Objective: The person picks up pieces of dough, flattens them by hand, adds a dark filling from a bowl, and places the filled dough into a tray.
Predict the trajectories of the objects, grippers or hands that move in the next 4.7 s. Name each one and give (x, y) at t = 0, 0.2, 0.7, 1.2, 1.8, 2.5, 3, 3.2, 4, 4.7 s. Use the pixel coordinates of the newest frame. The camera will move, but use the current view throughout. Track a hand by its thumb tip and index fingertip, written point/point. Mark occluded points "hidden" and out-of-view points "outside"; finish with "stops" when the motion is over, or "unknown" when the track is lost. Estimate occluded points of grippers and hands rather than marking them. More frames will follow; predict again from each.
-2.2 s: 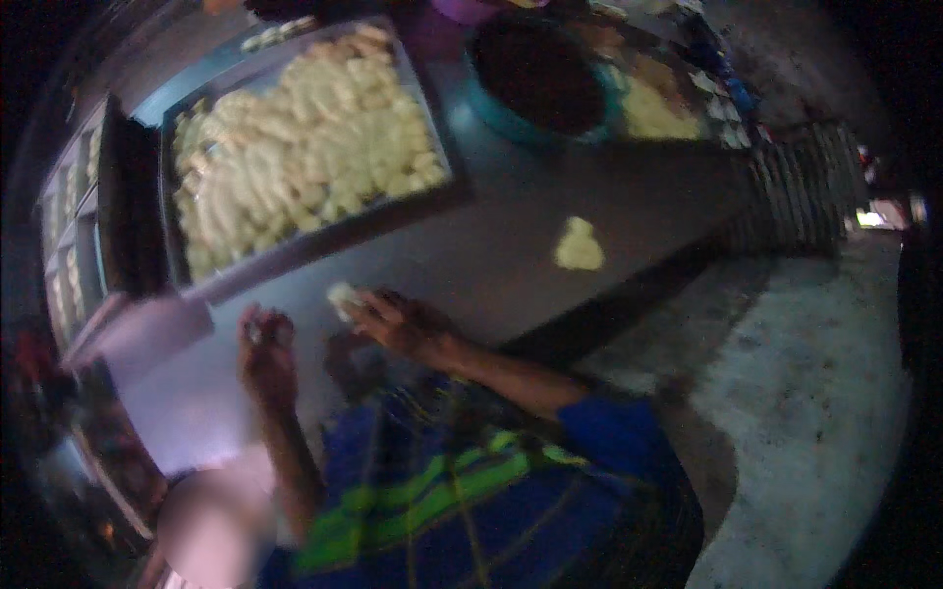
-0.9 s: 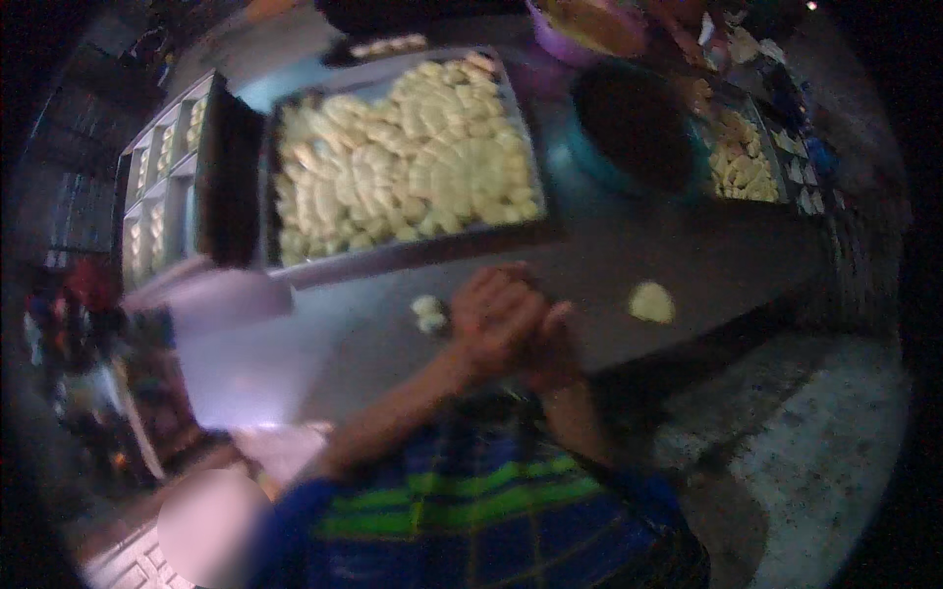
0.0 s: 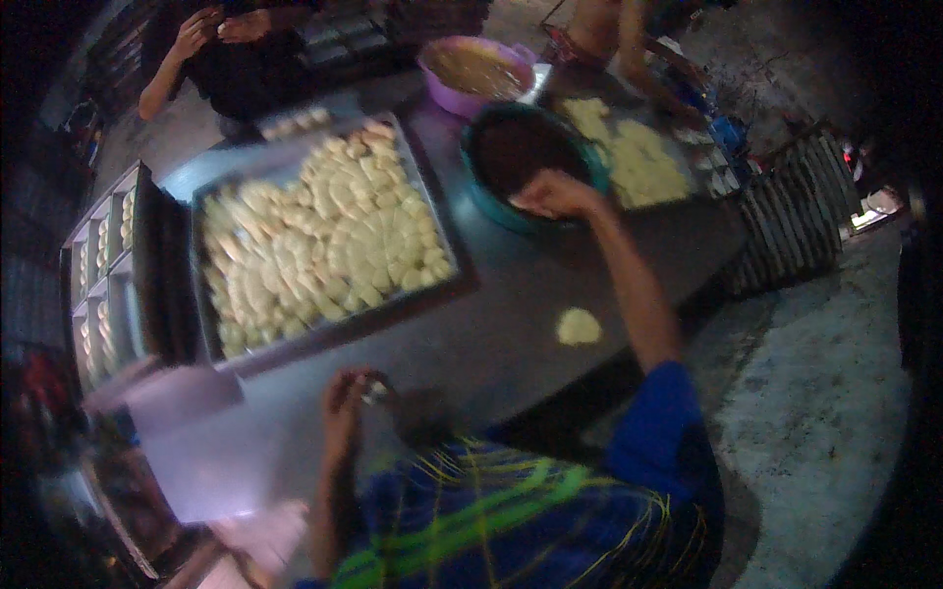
small dough piece: (528, 203) (535, 207) (426, 316) (391, 341) (375, 353) (368, 382) (367, 361) (367, 358) (383, 372) (373, 372)
left hand: (362, 376)/(366, 375) (355, 385)/(362, 382) (397, 347)/(422, 332) (351, 345)/(371, 333) (368, 364)/(364, 349) (349, 374)/(370, 358) (360, 375)/(364, 348) (363, 362)/(366, 346) (382, 378)/(388, 371) (346, 388)/(325, 332)
right hand: (531, 210)/(516, 202) (536, 210)/(521, 204) (439, 329)/(421, 274) (420, 350)/(409, 316) (399, 368)/(377, 350) (374, 397)/(354, 368) (384, 362)/(378, 345) (386, 372)/(375, 360) (387, 371)/(387, 357) (390, 376)/(383, 348)

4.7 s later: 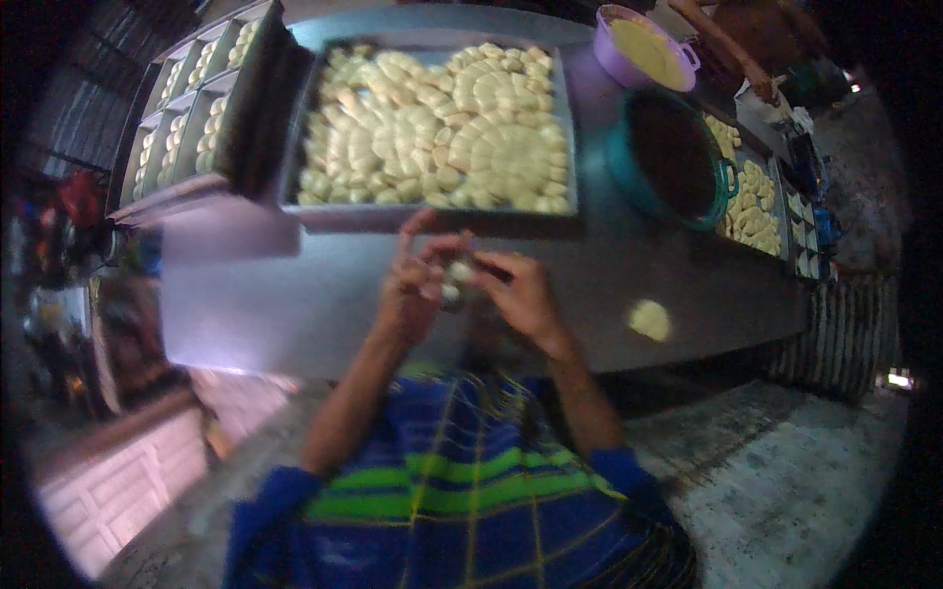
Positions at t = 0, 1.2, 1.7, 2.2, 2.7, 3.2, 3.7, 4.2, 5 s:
pale dough lump: (650, 320) (641, 321) (560, 283) (569, 285) (586, 256) stops
small dough piece: hidden hidden hidden hidden (493, 296) (438, 277) (467, 259) (487, 279) (523, 317)
small dough piece: hidden hidden hidden hidden hidden (593, 270) (549, 239) stops
left hand: (433, 272)/(429, 211) (446, 266)/(448, 243) (566, 303)/(570, 277) (523, 318)/(525, 318) (471, 283)/(491, 282) (425, 265)/(454, 267) (406, 249)/(473, 243) (448, 229)/(478, 215) (551, 326)/(556, 296)
right hand: (473, 283)/(477, 253) (641, 315)/(653, 310) (572, 293)/(581, 280) (622, 268)/(624, 262) (509, 310)/(523, 269) (585, 278)/(600, 254) (465, 286)/(484, 252) (466, 288)/(465, 253) (527, 330)/(497, 309)

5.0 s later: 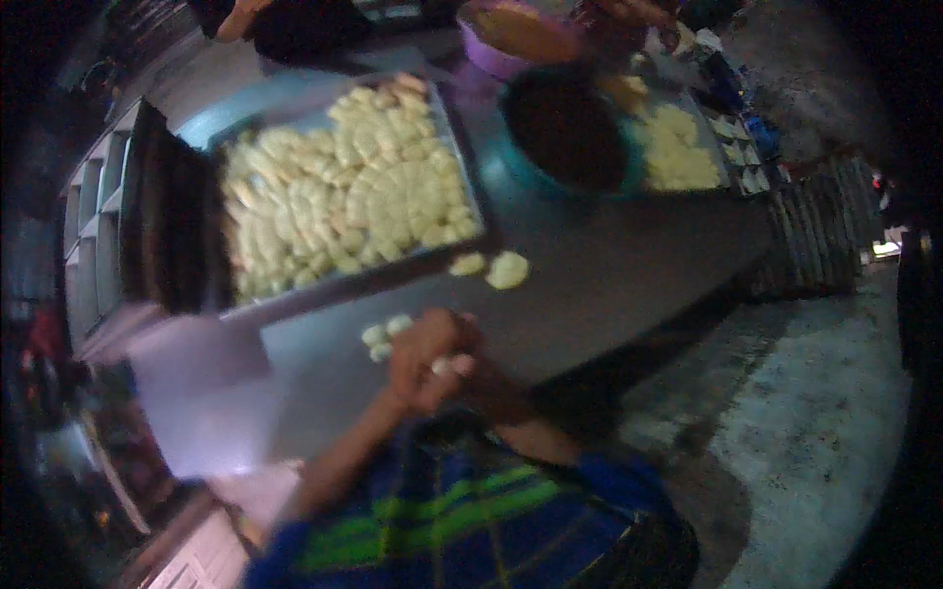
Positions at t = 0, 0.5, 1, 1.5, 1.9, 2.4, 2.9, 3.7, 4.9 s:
small dough piece: (443, 365) (579, 158) (570, 178) (494, 220) (426, 279) (411, 312) (385, 340) (388, 318) (397, 336)
left hand: (470, 368)/(470, 333) (346, 324)/(353, 321) (340, 340)/(346, 336) (422, 305)/(445, 296) (389, 291)/(414, 284) (404, 315)/(399, 299) (376, 309)/(395, 308) (386, 322)/(387, 306) (403, 337)/(386, 307)
right hand: (450, 376)/(421, 362) (582, 172)/(572, 158) (572, 182)/(561, 177) (509, 232)/(491, 187) (451, 290)/(445, 237) (434, 324)/(425, 303) (408, 341)/(391, 315) (407, 328)/(411, 312) (412, 323)/(413, 314)

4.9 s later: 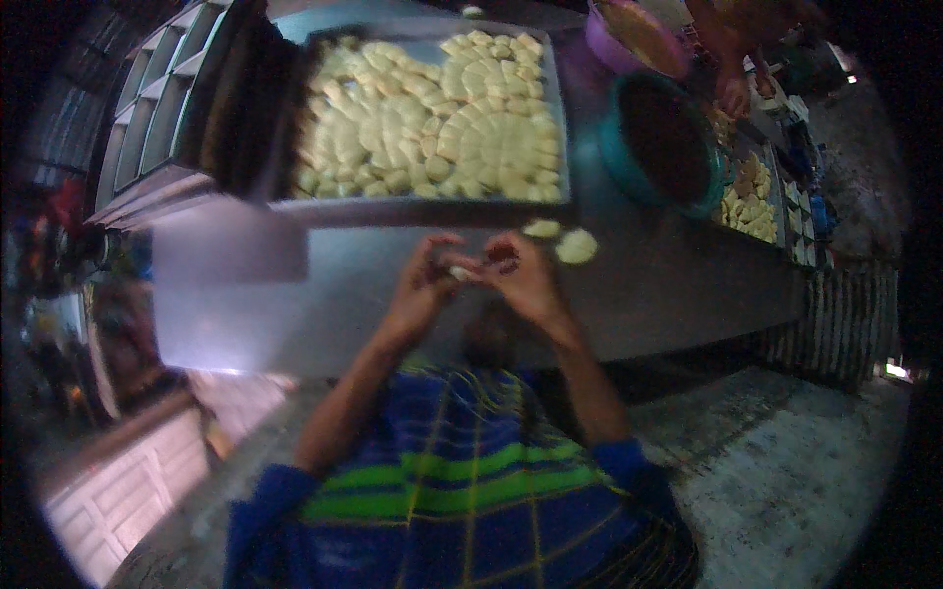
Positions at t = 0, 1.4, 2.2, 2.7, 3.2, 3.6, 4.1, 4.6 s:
small dough piece: (542, 228) hidden (679, 175) (663, 185) (529, 235) (496, 228) (481, 271) (473, 256)
left hand: (466, 276)/(457, 242) (545, 287)/(542, 270) (463, 257)/(466, 258) (444, 257)/(450, 258) (495, 239)/(518, 239) (460, 218)/(473, 219) (468, 274)/(478, 262) (450, 238)/(467, 238)
right hand: (478, 266)/(481, 257) (510, 294)/(489, 267) (677, 181)/(671, 165) (666, 190)/(653, 172) (545, 247)/(548, 197) (515, 254)/(510, 237) (502, 274)/(497, 253) (478, 274)/(479, 238)

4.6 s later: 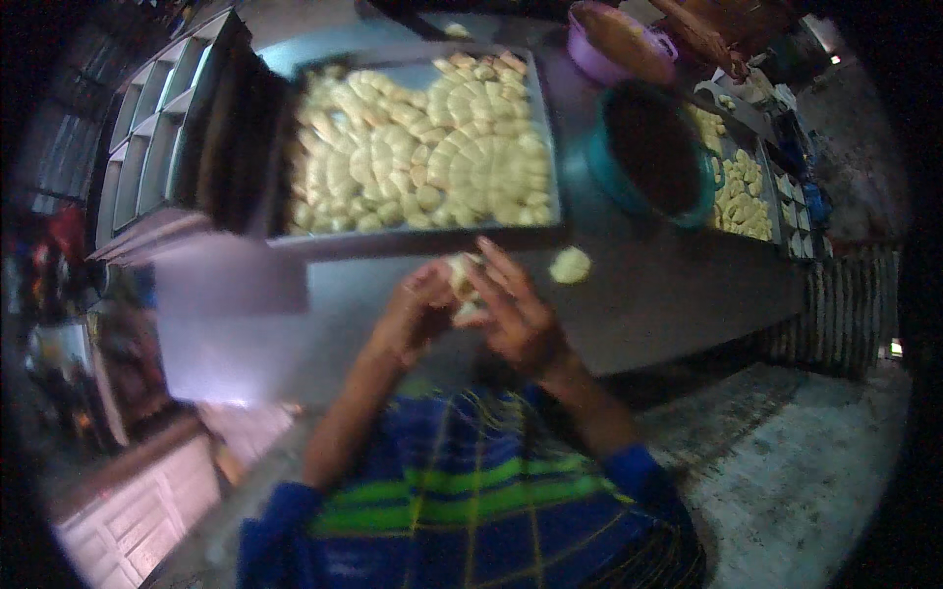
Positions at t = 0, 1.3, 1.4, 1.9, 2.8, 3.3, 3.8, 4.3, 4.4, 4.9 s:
small dough piece: (466, 287) (476, 303) (474, 303) (466, 292) (487, 287) stops
small dough piece: hidden hidden hidden hidden hidden hidden (580, 261) (620, 236) (628, 232) (660, 212)
left hand: (443, 270)/(460, 267) (474, 303)/(479, 295) (474, 304)/(479, 295) (469, 299)/(457, 246) (462, 301)/(468, 280) (553, 308)/(569, 281) (556, 239)/(565, 223) (571, 282)/(579, 254) (576, 305)/(579, 287) (536, 278)/(538, 272)
right hand: (471, 305)/(470, 271) (480, 299)/(483, 286) (481, 298)/(484, 287) (488, 287)/(491, 260) (547, 274)/(549, 253) (594, 239)/(598, 228) (587, 273)/(589, 255) (567, 282)/(559, 263) (552, 296)/(541, 276) (664, 220)/(665, 200)

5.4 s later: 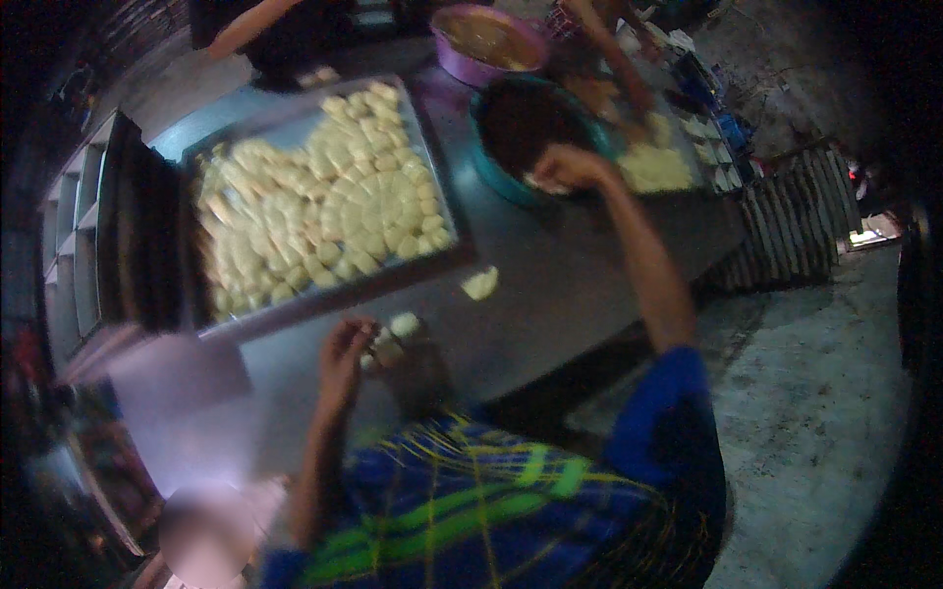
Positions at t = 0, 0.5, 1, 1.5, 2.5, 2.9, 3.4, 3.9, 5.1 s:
small dough piece: (544, 181) (472, 254) (417, 291) (411, 320) (389, 316) (388, 313) (404, 326) (402, 327) (409, 343)
left hand: (370, 326)/(373, 327) (422, 301)/(444, 291) (366, 294)/(403, 285) (398, 334)/(395, 320) (381, 331)/(382, 306) (376, 322)/(379, 306) (395, 326)/(394, 316) (378, 334)/(352, 284) (500, 329)/(496, 313)
right hand: (548, 185)/(545, 183) (486, 257)/(466, 223) (440, 304)/(432, 267) (426, 328)/(416, 305) (402, 321)/(401, 302) (399, 342)/(386, 322) (413, 320)/(410, 311) (428, 340)/(419, 321) (458, 327)/(454, 308)

